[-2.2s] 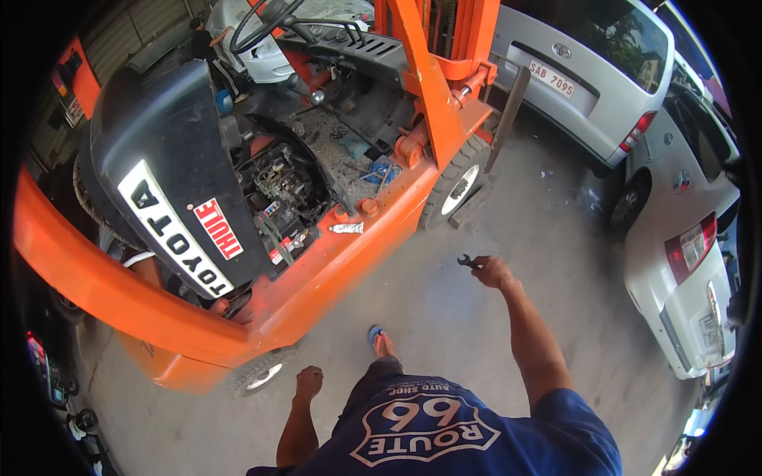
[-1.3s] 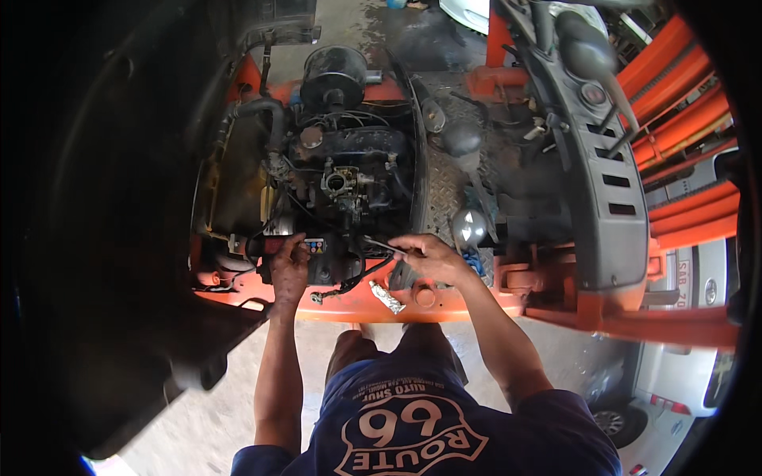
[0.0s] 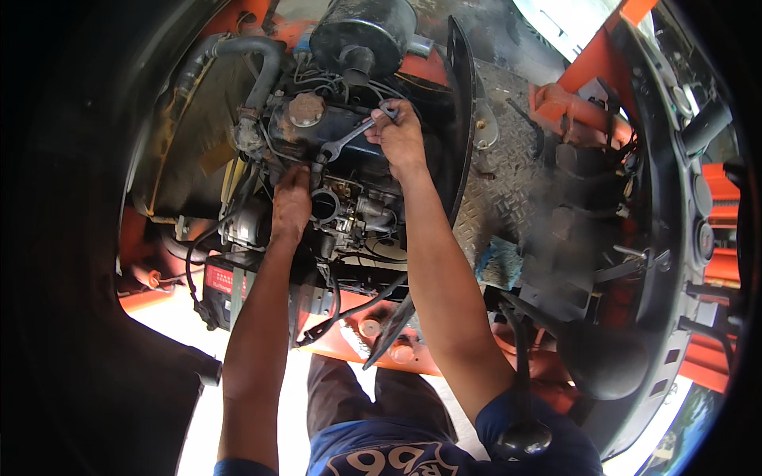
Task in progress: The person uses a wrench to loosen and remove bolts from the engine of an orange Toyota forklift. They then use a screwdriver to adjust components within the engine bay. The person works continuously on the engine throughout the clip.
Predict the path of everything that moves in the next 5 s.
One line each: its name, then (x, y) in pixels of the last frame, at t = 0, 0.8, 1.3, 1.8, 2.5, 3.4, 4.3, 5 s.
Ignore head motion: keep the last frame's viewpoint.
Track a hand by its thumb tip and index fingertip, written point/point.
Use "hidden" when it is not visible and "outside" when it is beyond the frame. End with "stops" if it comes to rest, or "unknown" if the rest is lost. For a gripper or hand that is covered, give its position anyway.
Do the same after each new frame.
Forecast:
silver open-end wrench: (356, 132) (333, 123) (330, 125) (313, 126) (283, 151) (348, 121) (347, 127) (352, 146)
right hand: (374, 111)/(379, 108) (343, 97)/(349, 95) (338, 97)/(338, 106) (309, 102)/(311, 106) (268, 144)/(272, 143) (357, 104)/(354, 108) (360, 111)/(357, 117) (373, 132)/(364, 140)

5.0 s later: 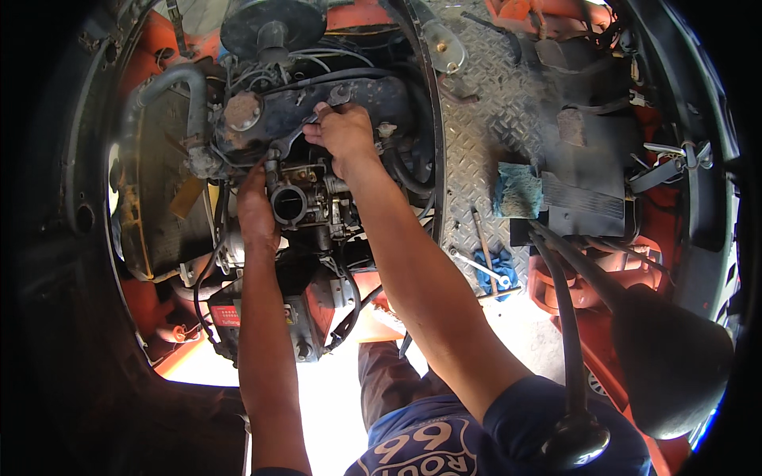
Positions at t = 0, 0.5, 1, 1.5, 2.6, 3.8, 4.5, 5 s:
silver open-end wrench: (306, 124) (263, 118) (297, 112) (272, 115) (265, 117) (390, 124) (395, 147) (400, 142)
left hand: (259, 169)/(270, 154) (259, 170)/(271, 155) (261, 169)/(273, 153) (262, 169)/(269, 151) (261, 170)/(272, 153) (282, 143)/(265, 148) (287, 136)/(260, 143) (280, 137)/(264, 146)
right hand: (321, 100)/(316, 113) (256, 97)/(264, 99) (308, 88)/(310, 92) (266, 94)/(273, 94) (261, 93)/(269, 97) (388, 127)/(393, 126) (408, 130)/(404, 132) (413, 124)/(407, 127)

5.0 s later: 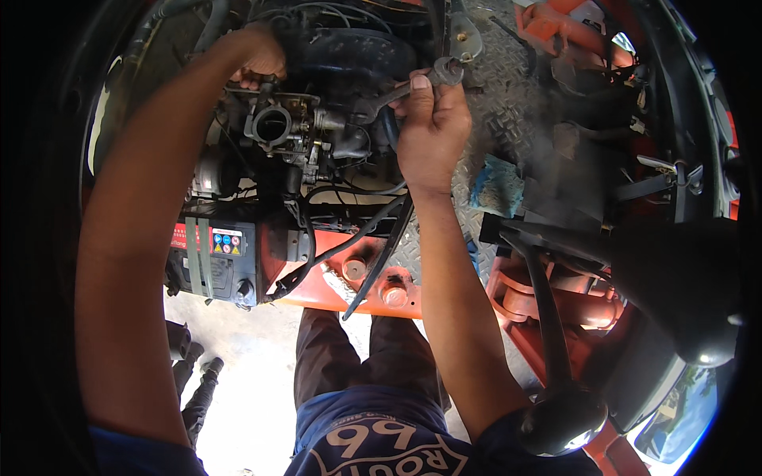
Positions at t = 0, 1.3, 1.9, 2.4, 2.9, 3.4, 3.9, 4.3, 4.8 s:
silver open-end wrench: (401, 93) (403, 92) (312, 76) (308, 77) (304, 78) (300, 79) (338, 48) (312, 53) (304, 53)
left hand: (282, 74)/(264, 79) (287, 87)/(266, 80) (287, 89)/(258, 88) (284, 86)/(258, 88) (278, 85)/(278, 77) (278, 86)/(259, 93) (262, 73)/(276, 91) (265, 80)/(270, 96) (266, 79)/(271, 99)
right hand: (419, 79)/(413, 81) (421, 79)/(412, 83) (299, 71)/(304, 77) (294, 89)/(298, 95) (302, 89)/(299, 99) (302, 80)/(303, 88) (348, 28)/(338, 39) (324, 31)/(320, 42) (309, 30)/(306, 43)

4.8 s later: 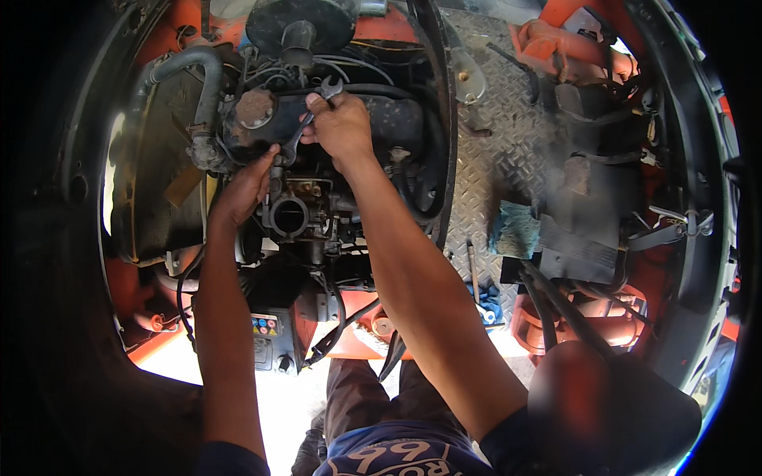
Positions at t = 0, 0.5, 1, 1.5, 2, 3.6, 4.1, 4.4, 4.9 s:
silver open-end wrench: (307, 121) (283, 119) (305, 118) (325, 132) (314, 125) (330, 157) (326, 141) (273, 120) (246, 136)
left hand: (273, 149)/(281, 167) (271, 146)/(274, 170) (276, 145)/(288, 144) (275, 144)/(290, 143) (274, 146)/(286, 145) (277, 141)/(286, 145) (276, 141)/(286, 144) (263, 150)/(272, 140) (276, 181)/(283, 160)
right hand: (308, 96)/(307, 109) (279, 90)/(285, 95) (316, 94)/(318, 97) (340, 117)/(340, 118) (324, 106)/(325, 108) (347, 151)/(349, 153) (335, 126)/(338, 131) (257, 95)/(275, 93) (216, 145)/(234, 134)

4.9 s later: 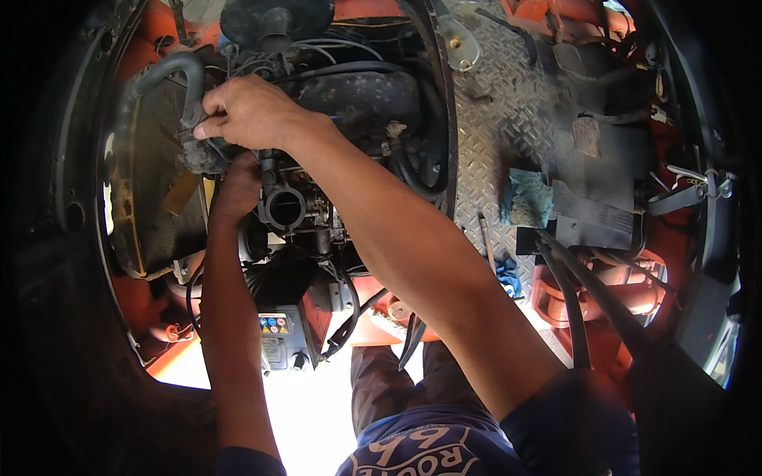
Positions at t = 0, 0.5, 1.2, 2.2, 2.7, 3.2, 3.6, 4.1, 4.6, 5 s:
silver open-end wrench: (232, 133) (284, 58) (304, 78) (319, 114) (314, 118) (290, 106) (232, 118) (266, 89) (320, 120) (320, 124)
left hand: (273, 174)/(277, 152) (266, 139)/(261, 149) (297, 116)/(282, 120) (270, 172)/(277, 160) (263, 167)/(264, 159) (255, 167)/(261, 157) (259, 168)/(258, 162) (260, 170)/(259, 165) (265, 163)/(262, 157) (265, 164)/(263, 158)
right hand: (203, 146)/(220, 133) (268, 64)/(281, 71) (306, 69)/(313, 62) (329, 88)/(330, 102) (323, 94)/(322, 104) (289, 79)/(292, 89) (215, 106)/(230, 106) (259, 80)/(271, 89) (337, 96)/(333, 109) (338, 101)/(334, 111)

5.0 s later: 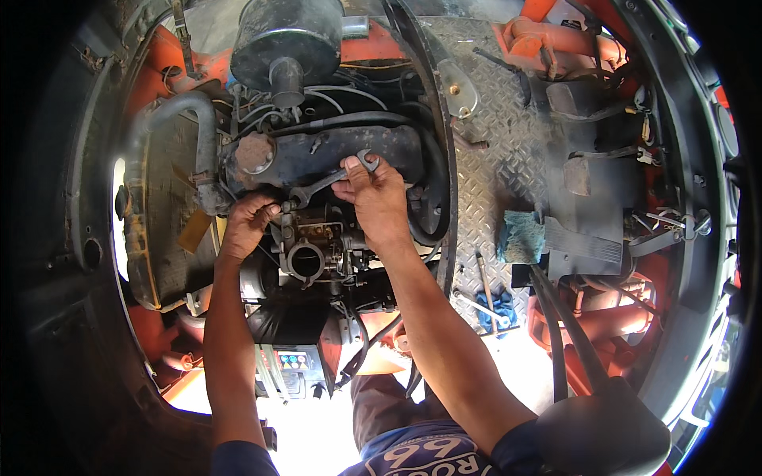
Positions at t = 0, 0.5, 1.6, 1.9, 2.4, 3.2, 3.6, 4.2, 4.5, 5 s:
silver open-end wrench: (332, 178) (311, 167) (280, 155) (312, 154) (325, 171) (282, 160) (249, 171) (245, 168) (246, 156) (323, 158)
left hand: (277, 208)/(275, 203) (277, 207)/(273, 202) (275, 207)/(270, 202) (274, 205)/(275, 199) (285, 183)/(293, 184) (276, 192)/(280, 193) (274, 195)/(278, 192) (274, 191)/(279, 189) (260, 184)/(267, 178) (242, 249)/(233, 245)
right hand: (348, 158)/(345, 166) (318, 138)/(317, 147) (278, 139)/(277, 146) (314, 145)/(312, 146) (327, 166)/(323, 166) (280, 126)/(286, 129) (238, 158)/(244, 153) (230, 168)/(237, 161) (238, 135)/(242, 133) (345, 135)/(349, 131)

